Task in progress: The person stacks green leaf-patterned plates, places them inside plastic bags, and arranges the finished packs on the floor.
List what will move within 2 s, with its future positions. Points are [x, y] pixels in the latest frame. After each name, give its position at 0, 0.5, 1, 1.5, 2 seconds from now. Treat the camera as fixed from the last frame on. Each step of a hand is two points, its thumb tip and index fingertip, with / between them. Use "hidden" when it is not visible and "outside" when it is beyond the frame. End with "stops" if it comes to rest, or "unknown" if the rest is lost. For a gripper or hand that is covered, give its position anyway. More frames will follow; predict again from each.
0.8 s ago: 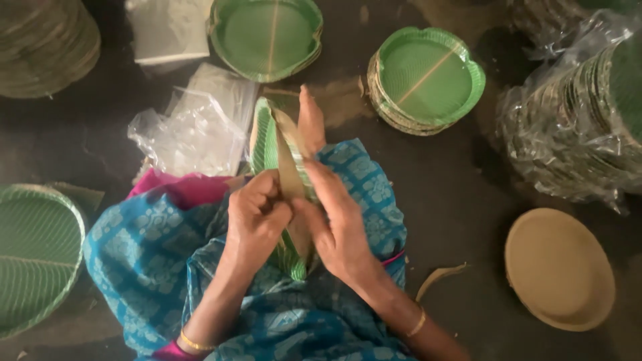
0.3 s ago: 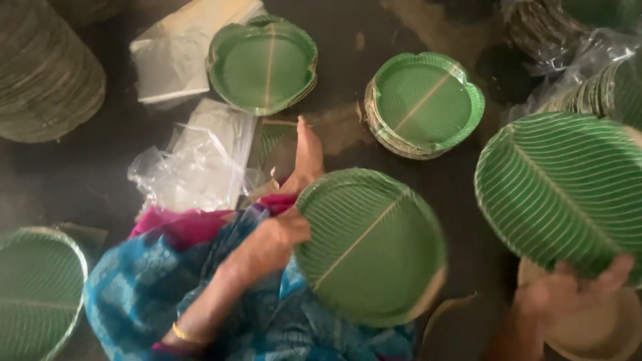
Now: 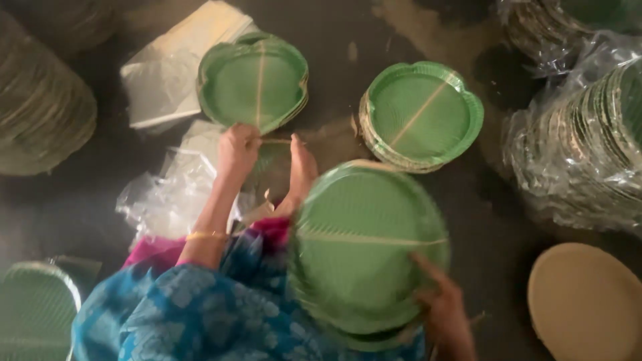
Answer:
green leaf-patterned plate: [369, 246] [355, 242] [338, 238] [340, 230] [338, 232]
stack of green scalloped plates: [253, 84] [256, 83] [277, 87] [302, 95] [287, 96]
left hand: [258, 143]/[260, 134] [288, 119]/[288, 112] [306, 132]/[309, 123] [322, 124]/[320, 125] [311, 128]/[311, 127]
right hand: [423, 293]/[423, 256] [395, 295]/[399, 285] [390, 281]/[402, 264] [394, 277]/[402, 260] [391, 276]/[388, 261]

